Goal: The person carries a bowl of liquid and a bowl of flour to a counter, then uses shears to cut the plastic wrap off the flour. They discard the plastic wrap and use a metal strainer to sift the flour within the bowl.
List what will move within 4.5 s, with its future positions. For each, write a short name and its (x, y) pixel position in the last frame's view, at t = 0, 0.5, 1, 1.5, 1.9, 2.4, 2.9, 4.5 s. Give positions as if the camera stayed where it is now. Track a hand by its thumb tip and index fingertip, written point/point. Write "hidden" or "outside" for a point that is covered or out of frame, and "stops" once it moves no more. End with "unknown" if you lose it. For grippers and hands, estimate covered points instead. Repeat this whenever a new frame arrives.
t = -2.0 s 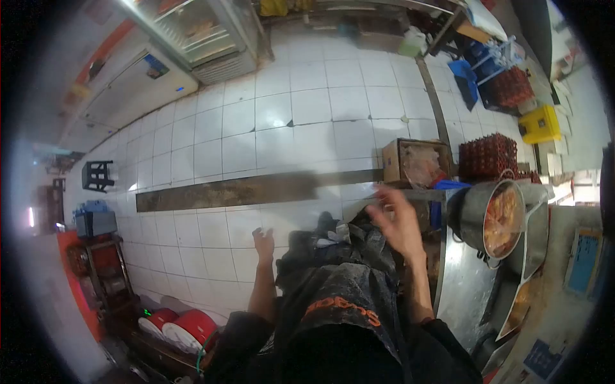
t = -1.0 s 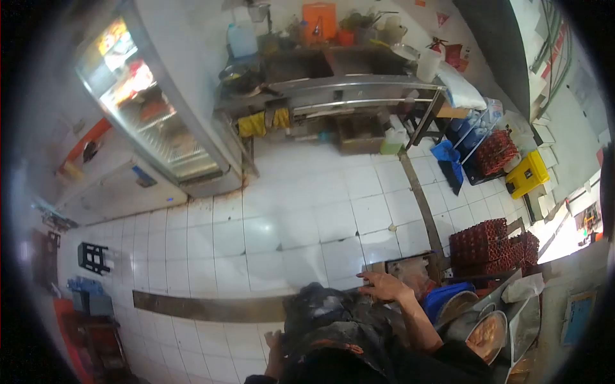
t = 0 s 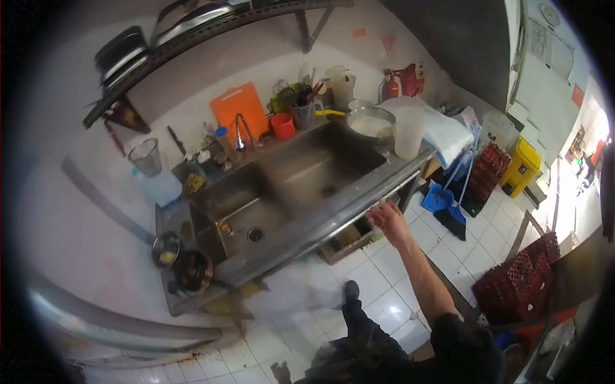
steel bowl of white liquid: (371, 123) (371, 121) (364, 129) (355, 165) (392, 255) outside hidden hidden
left hand: (284, 358)/(276, 360) (296, 298)/(290, 303) (293, 287)/(288, 292) (282, 295)/(279, 297) (274, 296)/(273, 296) (332, 310)/(330, 307) (366, 373)/(367, 369) unknown
right hand: (384, 199)/(384, 198) (370, 135)/(381, 141) (368, 149)/(377, 144) (364, 195)/(370, 189) (382, 297)/(395, 292) outside unknown

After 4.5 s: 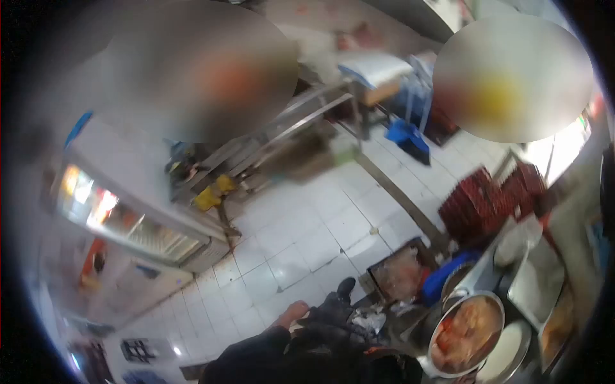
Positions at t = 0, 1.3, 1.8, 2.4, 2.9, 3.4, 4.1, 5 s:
steel bowl of white liquid: (506, 353) (506, 353) (506, 353) (506, 353) (506, 353) (506, 353) (506, 353) (495, 346)
large steel bowl of flour: (456, 283) (463, 290) (443, 269) (342, 230) (342, 273) (348, 382) outside outside
clear plastic wrap: hidden (461, 294) (442, 273) (341, 234) (342, 272) (350, 377) outside outside
long-handled wire strainer: hidden (466, 294) (439, 270) (327, 242) (327, 278) (339, 379) outside hidden

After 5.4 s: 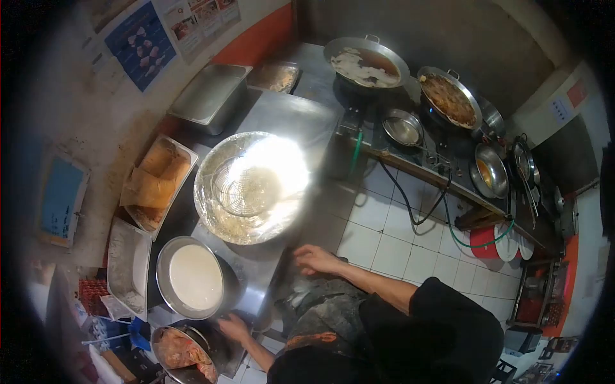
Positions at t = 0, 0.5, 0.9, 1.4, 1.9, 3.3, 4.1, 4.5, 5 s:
black-handled kitchen shears: hidden hidden (281, 317) (307, 257) (332, 218) (413, 214) (446, 180) (444, 184) (410, 200)
long-handled wire strainer: (246, 187) (246, 187) (246, 187) (246, 187) (246, 187) (230, 201) (224, 199) (234, 195) (246, 157)
left hand: (230, 312)/(222, 314) (283, 335)/(274, 331) (283, 331)/(275, 326) (293, 284)/(287, 275) (310, 245)/(303, 238) (208, 213)/(206, 215) (226, 223)/(213, 233) (238, 214)/(228, 222) (257, 132)/(223, 145)
right hand: (299, 256)/(297, 251) (266, 304)/(269, 301) (277, 305)/(274, 295) (307, 282)/(288, 255) (326, 232)/(319, 219) (408, 205)/(410, 206) (440, 175)/(444, 177) (440, 179)/(441, 180) (404, 192)/(405, 192)

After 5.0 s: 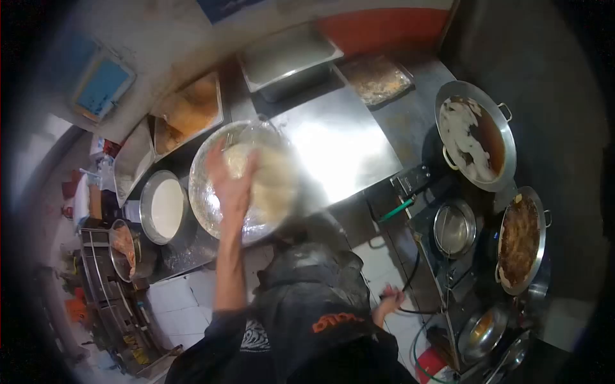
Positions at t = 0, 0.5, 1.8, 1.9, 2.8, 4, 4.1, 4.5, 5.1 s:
black-handled kitchen shears: (392, 297) (305, 200) (295, 232) (281, 227) (200, 192) (213, 189) (210, 186) (193, 175) (220, 175)
long-handled wire strainer: (238, 163) hidden (308, 119) stops
left hand: (250, 152)/(216, 142) (228, 143)/(225, 133) (203, 215)/(187, 205) (199, 217)/(192, 212) (229, 242)/(233, 242) (199, 180)/(195, 174) (196, 180)/(193, 175) (184, 180)/(183, 177) (203, 210)/(204, 216)
right hand: (394, 286)/(396, 286) (297, 206)/(312, 196) (290, 239)/(301, 232) (280, 241)/(299, 234) (194, 182)/(202, 199) (202, 190)/(217, 197) (198, 186)/(213, 192) (184, 173)/(201, 181) (212, 184)/(222, 183)

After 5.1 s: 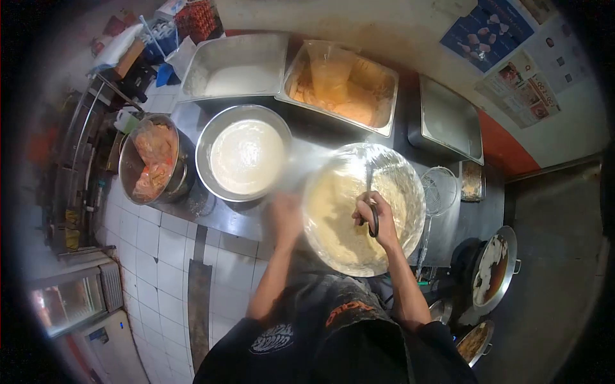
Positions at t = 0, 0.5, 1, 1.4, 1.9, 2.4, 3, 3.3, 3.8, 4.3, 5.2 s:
clear plastic wrap: (367, 203) (361, 200) (359, 199) (359, 196) (376, 196) (379, 199) (386, 204) (393, 208) (401, 201) (417, 216) (431, 209)
black-handled kitchen shears: (369, 198) (403, 239) (418, 234) (414, 239) (409, 250) (402, 253) (402, 259) (415, 266) (375, 219) (428, 233) (452, 220)
left hand: (295, 193)/(292, 200) (296, 249)/(296, 243) (297, 243)/(297, 240) (323, 268)/(316, 266) (327, 273)/(315, 270) (330, 257)/(334, 247) (341, 260)/(341, 257) (323, 260)/(319, 257) (366, 274)/(362, 263) (367, 274)/(358, 266) (319, 245)/(312, 232)
right hand: (359, 201)/(359, 201) (389, 229)/(398, 224) (406, 233)/(408, 236) (407, 235)/(403, 235) (395, 253)/(398, 248) (392, 251)/(393, 247) (388, 256)/(391, 254) (396, 262)/(410, 259) (378, 232)/(388, 218) (415, 243)/(433, 230) (443, 223)/(455, 215)

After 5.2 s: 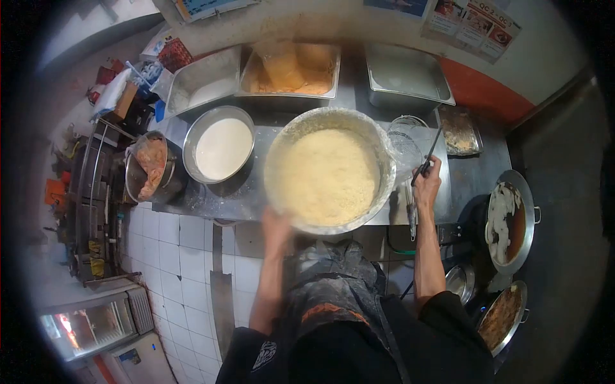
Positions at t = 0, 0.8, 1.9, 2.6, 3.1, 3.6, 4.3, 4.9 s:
clear plastic wrap: (406, 158) (497, 143) (203, 283) (195, 270) (164, 207) hidden hidden hidden
black-handled kitchen shears: (427, 161) (556, 124) (375, 115) hidden hidden hidden (349, 98) (349, 98)
left hand: (290, 210)/(284, 200) (283, 219)/(277, 213) (184, 289)/(186, 284) (194, 274)/(193, 271) (158, 210)/(161, 212) (178, 223)/(184, 224) (211, 231)/(215, 235) (267, 192)/(261, 177)
right hand: (416, 166)/(429, 156) (544, 132)/(542, 102) (372, 108)/(376, 109) (359, 80)/(362, 77) (408, 131)/(421, 128) (410, 227)/(419, 223) (412, 174)/(424, 180) (408, 160)/(423, 148)

